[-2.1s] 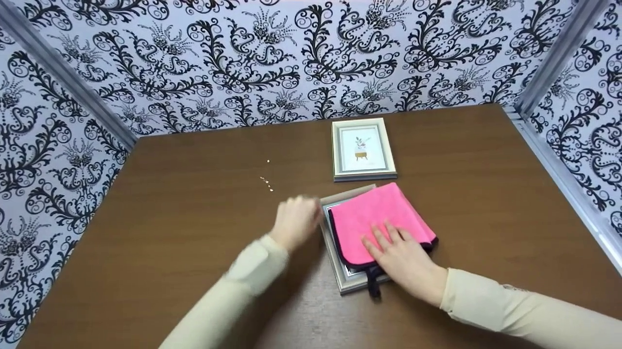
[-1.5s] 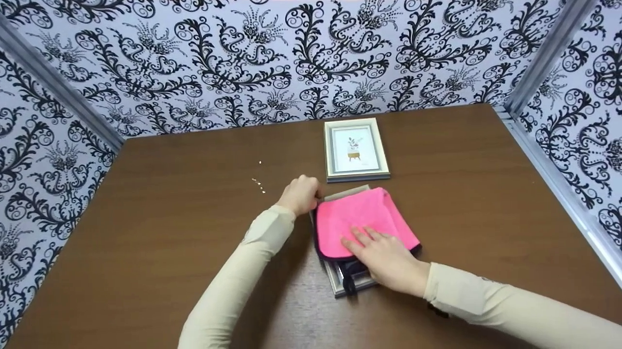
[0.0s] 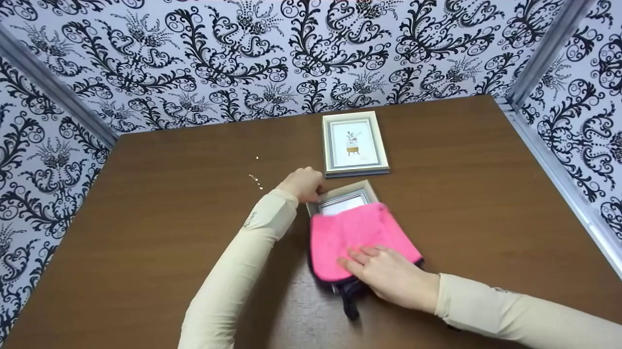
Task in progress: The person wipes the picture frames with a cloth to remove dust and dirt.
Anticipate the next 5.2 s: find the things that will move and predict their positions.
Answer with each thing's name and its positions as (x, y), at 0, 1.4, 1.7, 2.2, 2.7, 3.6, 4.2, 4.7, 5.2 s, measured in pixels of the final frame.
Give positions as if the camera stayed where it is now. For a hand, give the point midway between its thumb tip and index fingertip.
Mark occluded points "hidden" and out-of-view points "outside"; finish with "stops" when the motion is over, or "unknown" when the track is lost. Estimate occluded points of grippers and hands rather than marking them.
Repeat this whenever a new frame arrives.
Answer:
pink cloth with black trim: (360, 240) (375, 255) (343, 271) (350, 301) (404, 284) (350, 295) (345, 261) (328, 221) (342, 259)
right hand: (354, 268) (376, 282) (360, 300) (369, 330) (422, 294) (357, 312) (353, 277) (328, 238) (353, 273)

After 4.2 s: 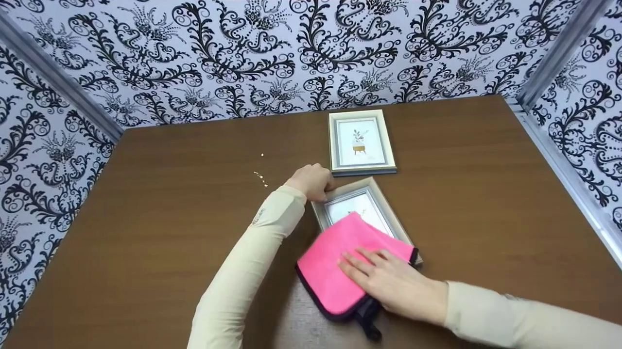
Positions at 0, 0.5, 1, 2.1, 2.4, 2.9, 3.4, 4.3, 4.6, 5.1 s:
pink cloth with black trim: (350, 262) (334, 221) (347, 259) (337, 217) (339, 251) (344, 265) (342, 220) (359, 272) (343, 238) (337, 221)
right hand: (358, 277) (333, 238) (358, 274) (336, 237) (335, 273) (329, 290) (322, 245) (350, 286) (343, 259) (342, 246)

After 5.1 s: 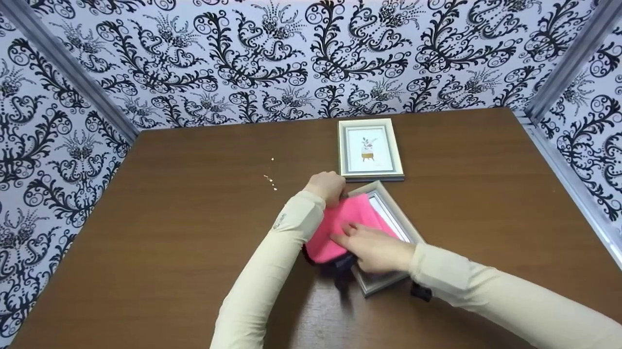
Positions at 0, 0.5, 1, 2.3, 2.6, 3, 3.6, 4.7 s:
pink cloth with black trim: (345, 225) (367, 273) (387, 249) (359, 205) (306, 186) (291, 207) (295, 185) (298, 215)
gray-beige picture frame: (375, 234) (376, 232) (365, 231) (329, 239) stops
left hand: (339, 200) (338, 201) (334, 199) (295, 258) (295, 278) (303, 268) (303, 264) (299, 275)
right hand: (349, 249) (385, 287) (413, 243) (379, 200) (326, 186) (302, 222) (295, 203) (300, 239)

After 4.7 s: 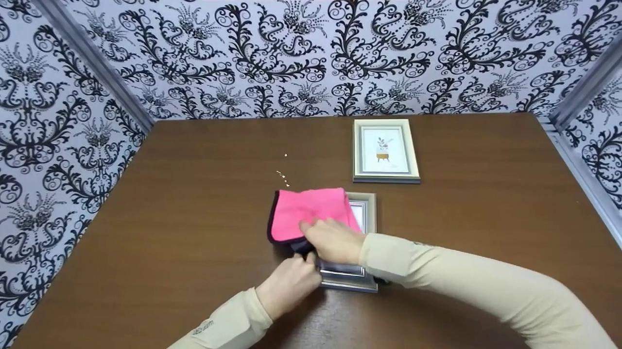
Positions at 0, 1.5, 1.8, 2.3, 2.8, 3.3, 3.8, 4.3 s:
pink cloth with black trim: (311, 213) (320, 180) (319, 201) (327, 221) (419, 186) (432, 200) (433, 214) hidden
gray-beige picture frame: (342, 241) (342, 243) (341, 245) (338, 238) (317, 216) (299, 206) (295, 169) hidden
left hand: (310, 274) (312, 268) (310, 271) (303, 274) (286, 255) (271, 244) (276, 203) unknown
right hand: (312, 237) (318, 199) (316, 221) (349, 219) (447, 184) (442, 217) (433, 241) unknown

